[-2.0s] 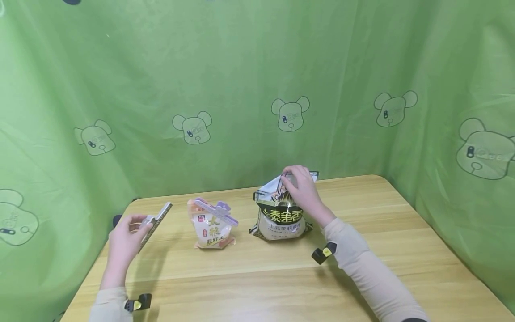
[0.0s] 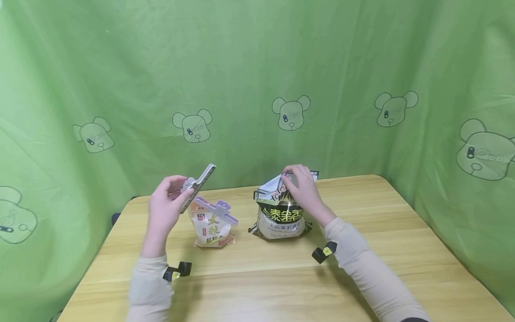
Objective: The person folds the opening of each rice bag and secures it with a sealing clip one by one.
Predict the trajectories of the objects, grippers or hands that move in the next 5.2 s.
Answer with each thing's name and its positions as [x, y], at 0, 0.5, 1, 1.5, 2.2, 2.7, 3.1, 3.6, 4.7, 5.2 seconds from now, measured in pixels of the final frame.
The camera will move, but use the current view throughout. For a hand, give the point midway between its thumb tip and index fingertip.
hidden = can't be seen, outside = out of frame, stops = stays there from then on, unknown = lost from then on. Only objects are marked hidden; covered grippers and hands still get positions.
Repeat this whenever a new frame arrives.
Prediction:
gray sealing clip: [196, 187] [216, 184] [234, 185] [245, 186] [250, 186] [252, 185] [253, 187] [251, 186] [257, 191] [260, 192]
left hand: [204, 184] [222, 181] [240, 182] [251, 182] [256, 184] [258, 183] [259, 185] [259, 186] [263, 189] [267, 189]

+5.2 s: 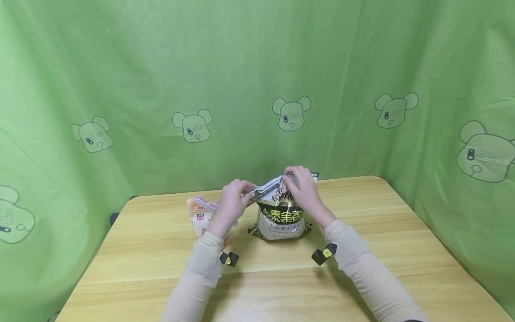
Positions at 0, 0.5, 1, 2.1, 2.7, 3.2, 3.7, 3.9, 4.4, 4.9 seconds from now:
gray sealing clip: [261, 192] [261, 192] hidden [262, 191] [268, 188] [272, 184] stops
right hand: [296, 175] [295, 173] [301, 170] [315, 174] stops

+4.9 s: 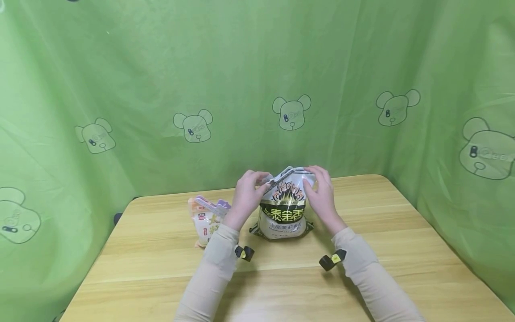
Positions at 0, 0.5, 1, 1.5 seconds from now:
left hand: [281, 179] [280, 179] [272, 186] [258, 195]

